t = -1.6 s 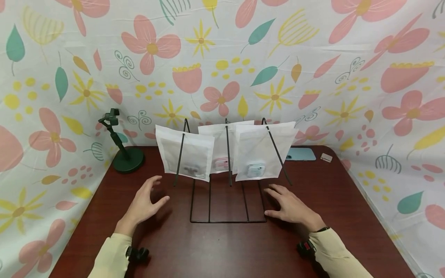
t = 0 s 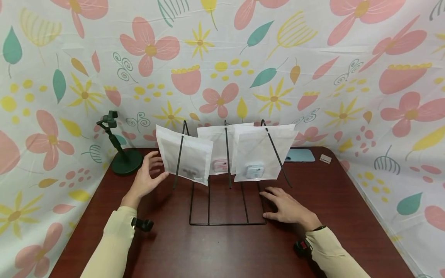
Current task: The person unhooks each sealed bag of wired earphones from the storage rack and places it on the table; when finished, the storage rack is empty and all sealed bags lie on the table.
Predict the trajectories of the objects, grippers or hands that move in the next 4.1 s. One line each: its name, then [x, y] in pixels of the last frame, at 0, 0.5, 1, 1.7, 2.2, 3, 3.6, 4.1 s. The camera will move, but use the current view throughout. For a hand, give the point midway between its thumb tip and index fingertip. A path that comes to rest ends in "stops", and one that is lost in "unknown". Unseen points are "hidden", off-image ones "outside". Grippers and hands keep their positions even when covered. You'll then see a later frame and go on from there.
sealed bag with white earphone case: [185, 156] [185, 156] [185, 155] [184, 157] [184, 159] [183, 165] [183, 170] [182, 174]
left hand: [170, 162] [173, 161] [177, 162] [178, 166] [178, 171] [177, 177] [175, 183] [174, 185]

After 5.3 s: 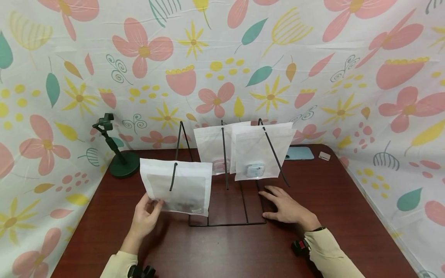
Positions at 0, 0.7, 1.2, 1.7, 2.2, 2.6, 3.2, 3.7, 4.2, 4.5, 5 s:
sealed bag with white earphone case: [178, 187] [176, 192] [175, 196] [174, 199] [173, 204] [170, 208] [168, 213] [162, 218] [159, 218] [159, 214] [161, 208]
left hand: [170, 198] [168, 204] [166, 208] [165, 211] [163, 215] [163, 219] [161, 225] [154, 229] [147, 231] [147, 229] [149, 223]

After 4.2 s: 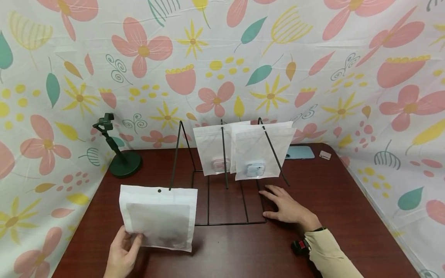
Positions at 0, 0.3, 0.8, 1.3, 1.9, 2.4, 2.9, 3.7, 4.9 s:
sealed bag with white earphone case: [159, 218] [159, 214] [161, 207] [165, 201] [165, 195] [166, 194] [166, 194] [165, 196] [166, 199]
left hand: [147, 231] [147, 228] [150, 223] [154, 216] [154, 208] [152, 203] [150, 200] [150, 198] [151, 203]

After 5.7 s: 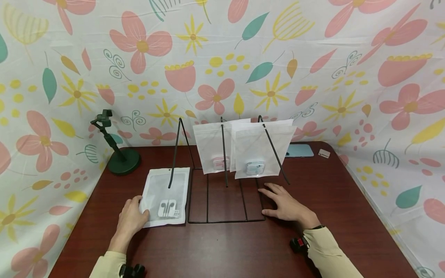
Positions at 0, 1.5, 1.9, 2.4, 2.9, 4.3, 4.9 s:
left hand: [150, 204] [174, 183] [184, 176] [192, 169] [198, 163] [209, 156] [213, 156]

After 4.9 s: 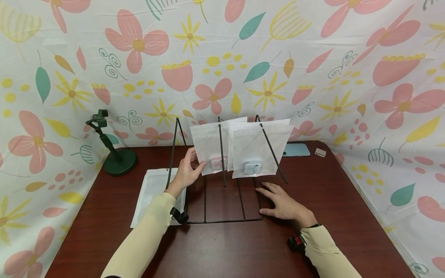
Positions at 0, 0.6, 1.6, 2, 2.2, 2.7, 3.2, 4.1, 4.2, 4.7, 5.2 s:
sealed bag with pink earphone case: [218, 147] [217, 148] [216, 153] [217, 157] [217, 159] [217, 166] [218, 173] [220, 184] [220, 185] [220, 194] [220, 202]
left hand: [210, 156] [213, 161] [216, 170] [216, 175] [217, 177] [218, 187] [217, 193] [218, 207] [218, 209] [217, 219] [216, 229]

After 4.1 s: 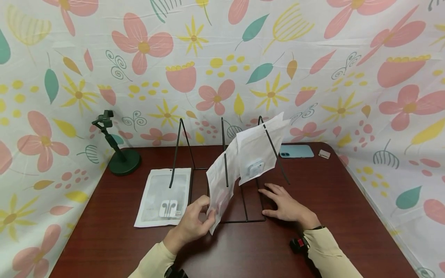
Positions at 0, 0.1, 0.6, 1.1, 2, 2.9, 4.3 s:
sealed bag with pink earphone case: [222, 184] [222, 185] [222, 194] [222, 202] [224, 216] [198, 238] [109, 208]
left hand: [221, 207] [221, 209] [220, 219] [219, 229] [218, 240] [175, 235] [105, 214]

